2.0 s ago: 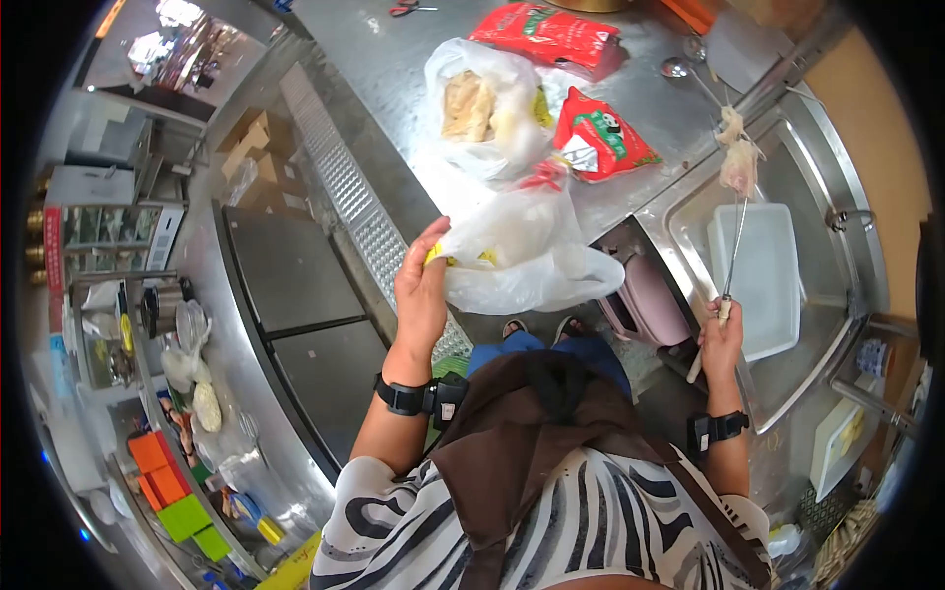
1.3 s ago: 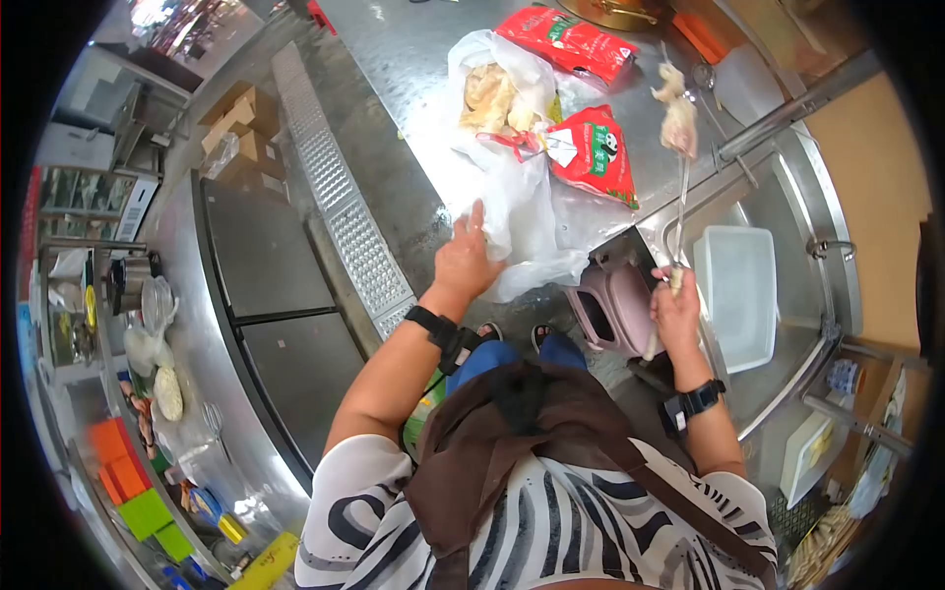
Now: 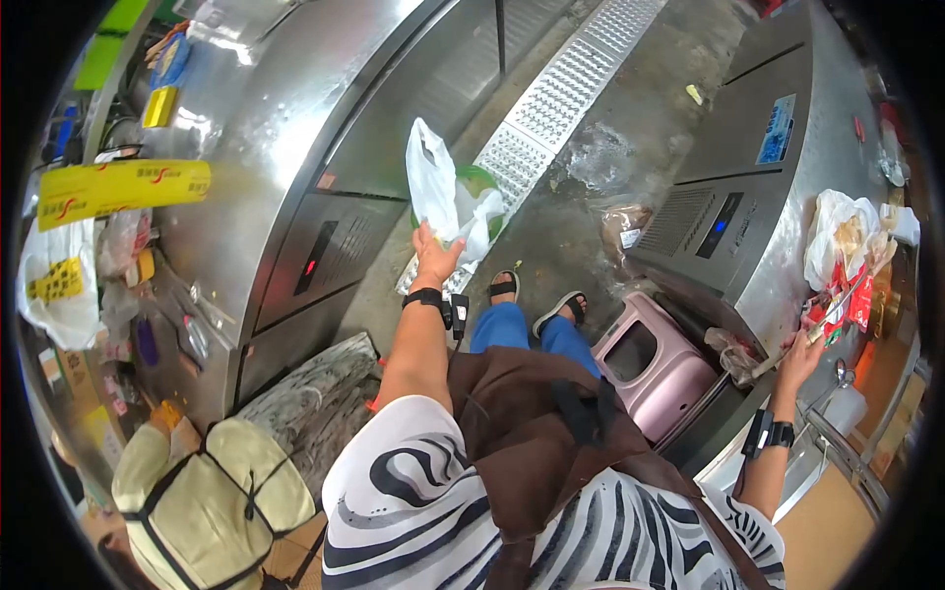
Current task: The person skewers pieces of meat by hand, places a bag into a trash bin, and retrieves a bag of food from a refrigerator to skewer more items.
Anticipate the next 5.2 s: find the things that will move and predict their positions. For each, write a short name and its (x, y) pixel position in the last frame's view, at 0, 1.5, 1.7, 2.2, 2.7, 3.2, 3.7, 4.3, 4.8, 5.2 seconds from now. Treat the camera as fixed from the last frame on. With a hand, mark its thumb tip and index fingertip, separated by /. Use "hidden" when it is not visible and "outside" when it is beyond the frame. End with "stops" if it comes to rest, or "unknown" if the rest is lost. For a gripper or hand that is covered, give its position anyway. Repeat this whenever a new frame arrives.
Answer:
empty white plastic bag with yellow label: (446, 199) (525, 179) (491, 180) (443, 187) (458, 223) (479, 218) (458, 225) (459, 227) (461, 212) (485, 192)
clear plastic bag of food scraps: hidden hidden (469, 194) (469, 194) (469, 194) (467, 205) (458, 193) (446, 198) (456, 189) (494, 158)
left hand: (460, 242)/(423, 222) (550, 226)/(541, 215) (495, 242)/(480, 232) (432, 244)/(417, 230) (426, 229)/(420, 222) (450, 223)/(438, 206) (431, 220)/(433, 218) (419, 225)/(421, 222) (437, 230)/(429, 217) (482, 186)/(470, 170)
right hand: (802, 333)/(807, 321) (829, 338)/(834, 339) (845, 343)/(851, 344) (501, 223)/(497, 173) (468, 233)/(468, 233) (496, 236)/(491, 230) (471, 224)/(474, 226) (465, 241)/(467, 237) (454, 233)/(449, 228) (564, 211)/(563, 203)

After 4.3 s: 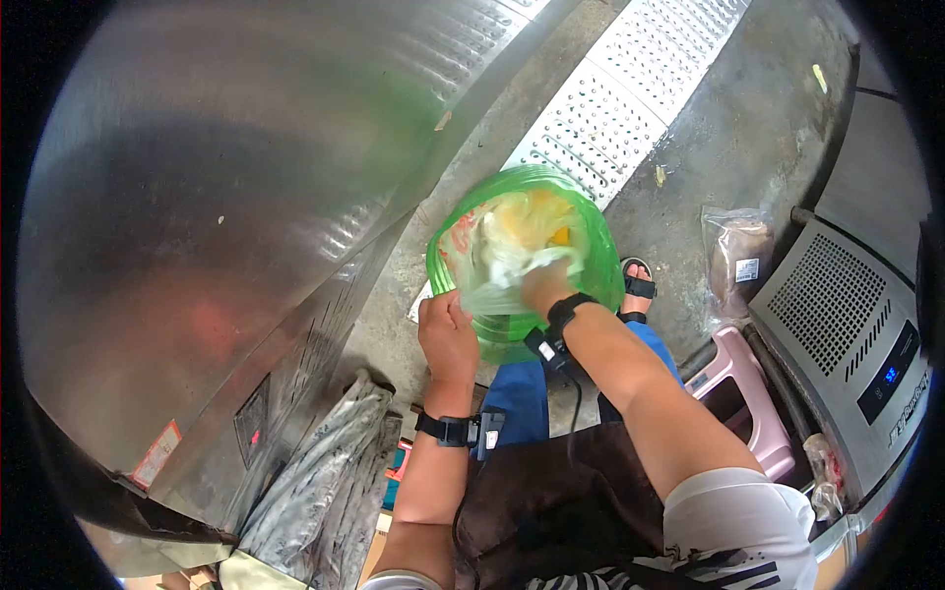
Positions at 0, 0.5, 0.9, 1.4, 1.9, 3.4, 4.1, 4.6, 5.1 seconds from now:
empty white plastic bag with yellow label: (520, 265) (534, 261) (648, 324) (648, 324) hidden hidden hidden hidden hidden
clear plastic bag of food scraps: (509, 243) (541, 242) (767, 338) hidden hidden hidden hidden hidden hidden
left hand: (455, 306)/(458, 296) (501, 346)/(479, 314) (714, 468)/(698, 403) unknown
right hand: (531, 292)/(533, 277) (521, 304)/(508, 285) (768, 359)/(766, 333) unknown

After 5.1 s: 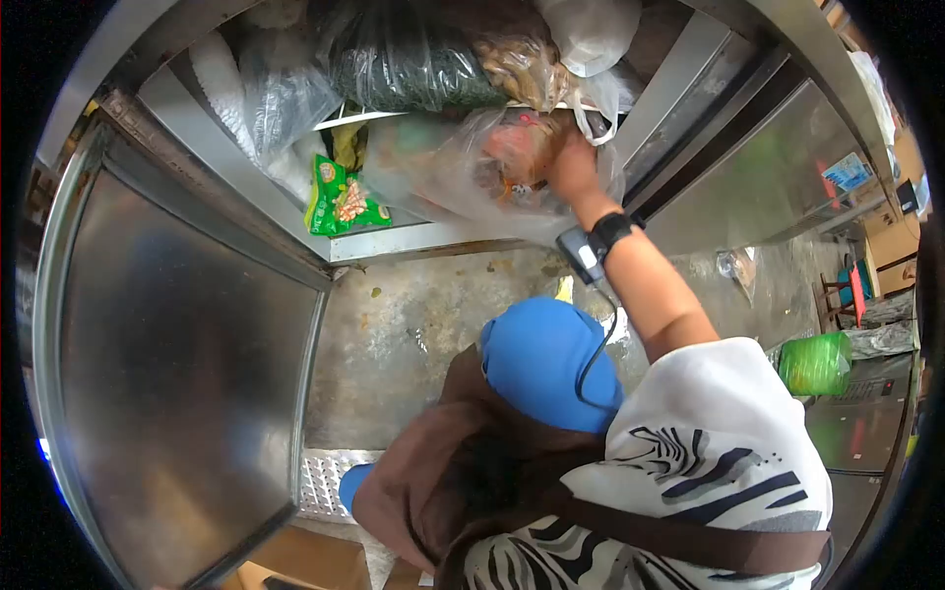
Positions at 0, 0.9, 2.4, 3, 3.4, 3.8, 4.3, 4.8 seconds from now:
large clear bag of food packets: (495, 170) (484, 171) (479, 169) (470, 163) (476, 166) (475, 165) (470, 174) (469, 182)
black and red food packet: hidden hidden hidden hidden hidden hidden (514, 147) (536, 192)
left hand: (165, 567)/(130, 545) (458, 182)/(433, 171) (401, 188)/(395, 183) (416, 219)/(408, 207) (422, 223)/(407, 198) (424, 177)/(393, 144) (408, 185)/(360, 166) (414, 175)/(366, 165)
right hand: (542, 172)/(557, 153) (508, 141)/(541, 108) (579, 152)/(599, 117) (556, 161)/(561, 132) (506, 132)/(518, 120) (485, 131)/(486, 123) (541, 191)/(542, 194) (535, 181)/(541, 170)

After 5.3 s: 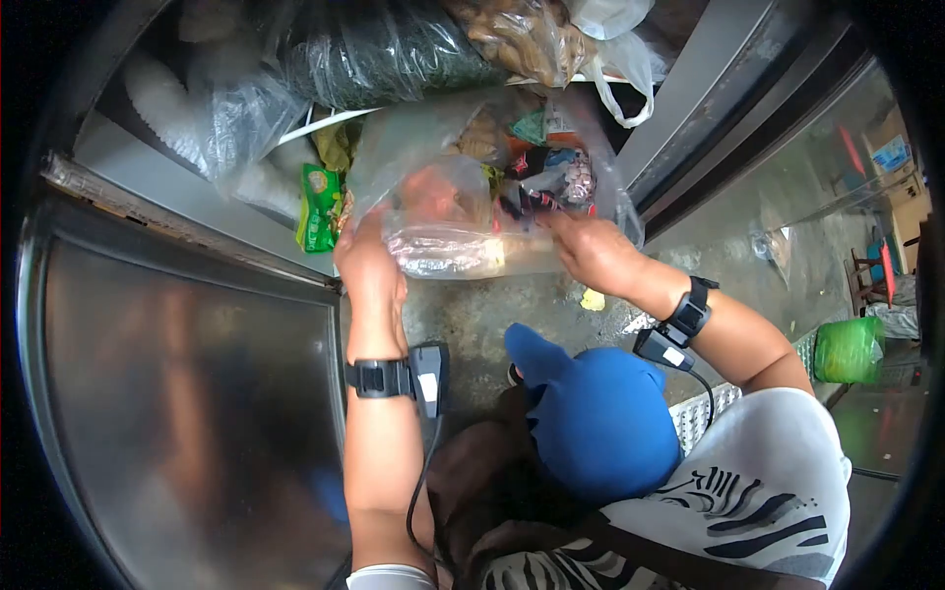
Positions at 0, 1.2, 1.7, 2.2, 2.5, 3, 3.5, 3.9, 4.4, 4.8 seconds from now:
large clear bag of food packets: (487, 192) (468, 221) (484, 214) (461, 205) (463, 209) (476, 218) (479, 222) (472, 221) stops
small clear bag of round brown food: (529, 128) (529, 128) (529, 128) (529, 126) (537, 134) (589, 165) (606, 149) (602, 150) (696, 239) (684, 243)
black and red food packet: (546, 189) (550, 168) (546, 215) stops
left hand: (374, 212)/(382, 203) (335, 256)/(351, 264) (338, 249)/(357, 258) (328, 252)/(346, 260) (331, 248)/(347, 255) (336, 235)/(356, 240) (338, 242)/(355, 240) (339, 241)/(354, 238) (335, 245)/(350, 237) (333, 237)/(353, 228)
right hand: (561, 252)/(543, 209) (539, 161)/(552, 141) (543, 169)/(545, 166) (531, 141)/(540, 131) (541, 107)/(535, 116) (699, 135)/(698, 183) (712, 117)/(705, 130) (716, 121)/(706, 134) (723, 301)/(722, 302) (715, 301)/(712, 293)

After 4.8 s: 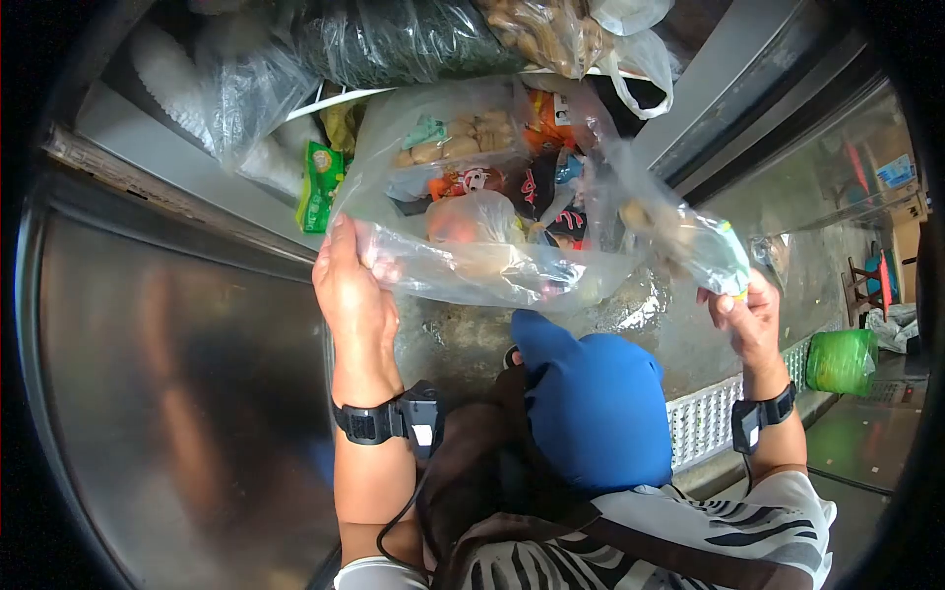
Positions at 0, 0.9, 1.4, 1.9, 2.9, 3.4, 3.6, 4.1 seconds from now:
large clear bag of food packets: (480, 199) (466, 168) (477, 164) (471, 171) stops
small clear bag of round brown food: (688, 239) (560, 170) (572, 240) (616, 307) hidden hidden hidden hidden
left hand: (337, 216)/(357, 208) (492, 208)/(457, 162) (474, 225)/(444, 194) (542, 302)/(548, 271) unknown
right hand: (716, 299)/(713, 290) (511, 184)/(501, 165) (542, 267)/(550, 272) (647, 421)/(634, 364) unknown

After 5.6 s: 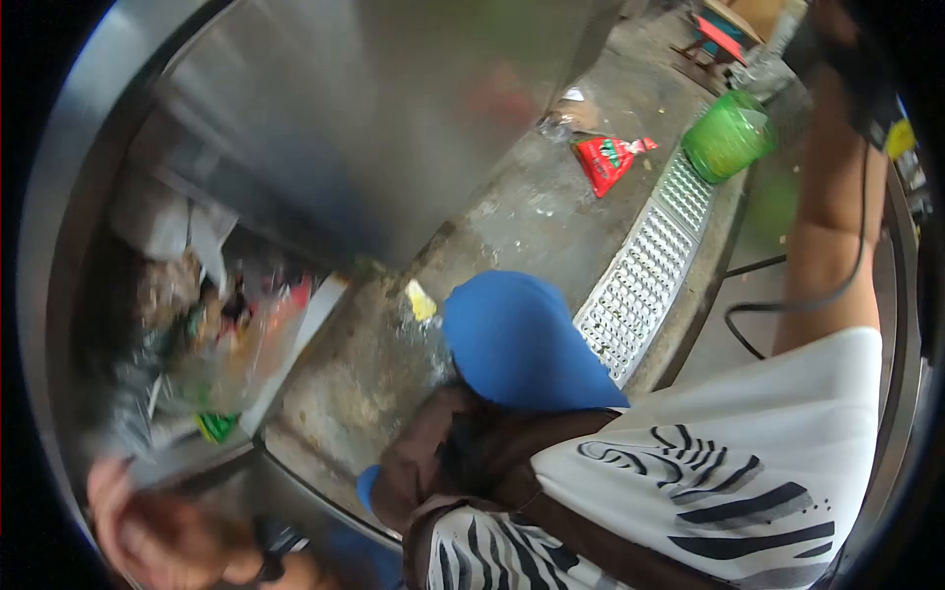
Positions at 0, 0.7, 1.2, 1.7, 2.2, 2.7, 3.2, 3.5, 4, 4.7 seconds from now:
white plastic bag of pale food: hidden (441, 320) (413, 380) (415, 376) (416, 368) (409, 378) (392, 384) (372, 390) (385, 391) (397, 388)
left hand: (136, 521)/(94, 471) (381, 331)/(428, 297) (386, 390)/(368, 395) (385, 422)/(374, 418) (407, 432)/(395, 430) (399, 407)/(386, 394) (372, 411)/(372, 406) (407, 399)/(372, 378) (419, 372)/(418, 364) (392, 389)/(393, 385)

